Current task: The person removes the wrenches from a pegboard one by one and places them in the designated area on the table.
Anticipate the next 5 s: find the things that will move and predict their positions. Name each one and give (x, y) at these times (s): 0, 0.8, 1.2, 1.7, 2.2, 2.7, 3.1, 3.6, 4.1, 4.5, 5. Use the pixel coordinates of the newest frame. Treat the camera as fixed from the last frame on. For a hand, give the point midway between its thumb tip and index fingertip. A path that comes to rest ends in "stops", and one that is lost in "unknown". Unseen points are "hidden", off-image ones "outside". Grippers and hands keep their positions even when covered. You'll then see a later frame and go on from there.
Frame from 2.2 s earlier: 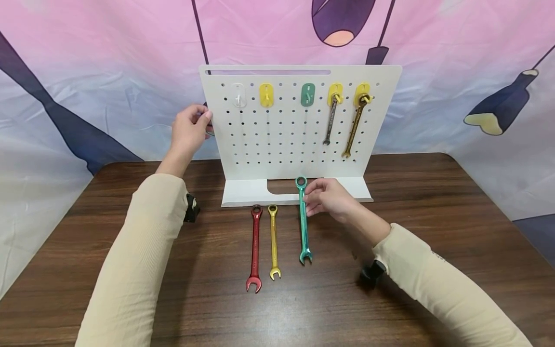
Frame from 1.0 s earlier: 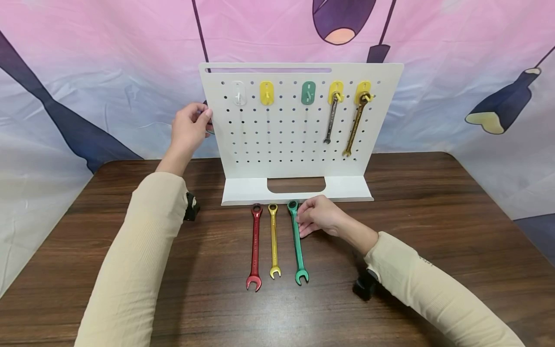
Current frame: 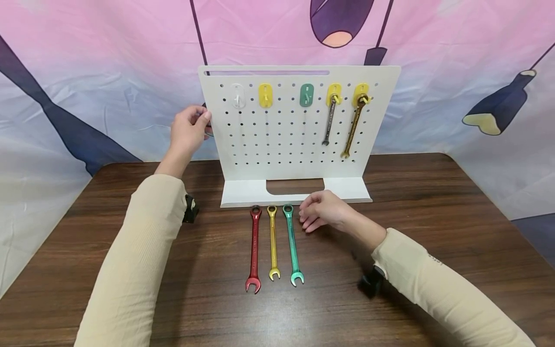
small silver wrench: (330, 120) (330, 120) (330, 120) (330, 120) (330, 120) (329, 120) (326, 121) (329, 127) (334, 132) (338, 134) (340, 133)
right hand: (294, 213) (311, 175) (321, 155) (328, 133) (330, 117) (329, 111) (326, 111) (328, 116) (330, 121) stops

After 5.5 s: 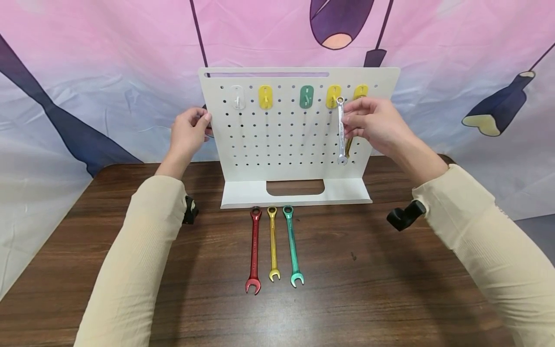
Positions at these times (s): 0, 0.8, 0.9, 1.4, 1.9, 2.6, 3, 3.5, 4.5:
small silver wrench: (341, 130) (340, 147) (339, 154) (330, 187) (318, 213) (313, 228) (312, 228) (312, 229) (308, 230)
right hand: (335, 116) (334, 133) (333, 140) (325, 173) (311, 200) (305, 216) (304, 216) (305, 216) (309, 208)

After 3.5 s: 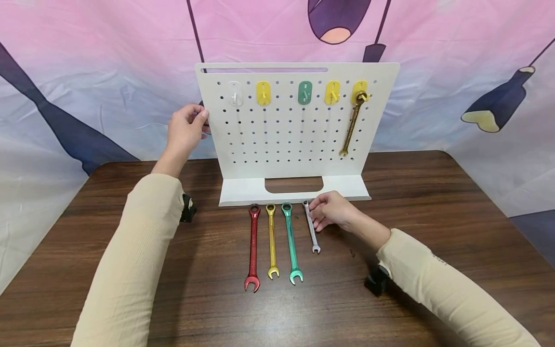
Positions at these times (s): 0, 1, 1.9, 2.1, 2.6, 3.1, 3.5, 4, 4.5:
right hand: (303, 214) (308, 206) (321, 184) (325, 177) (338, 157) (353, 132) (356, 120) (352, 115) (352, 118)

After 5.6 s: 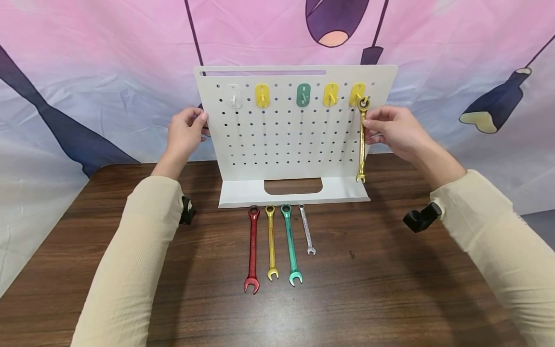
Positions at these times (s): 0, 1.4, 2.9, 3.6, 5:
shiny gold wrench: (362, 139) (368, 138) (348, 195) (337, 223) hidden
right hand: (357, 123) (361, 116) (341, 175) (329, 202) unknown

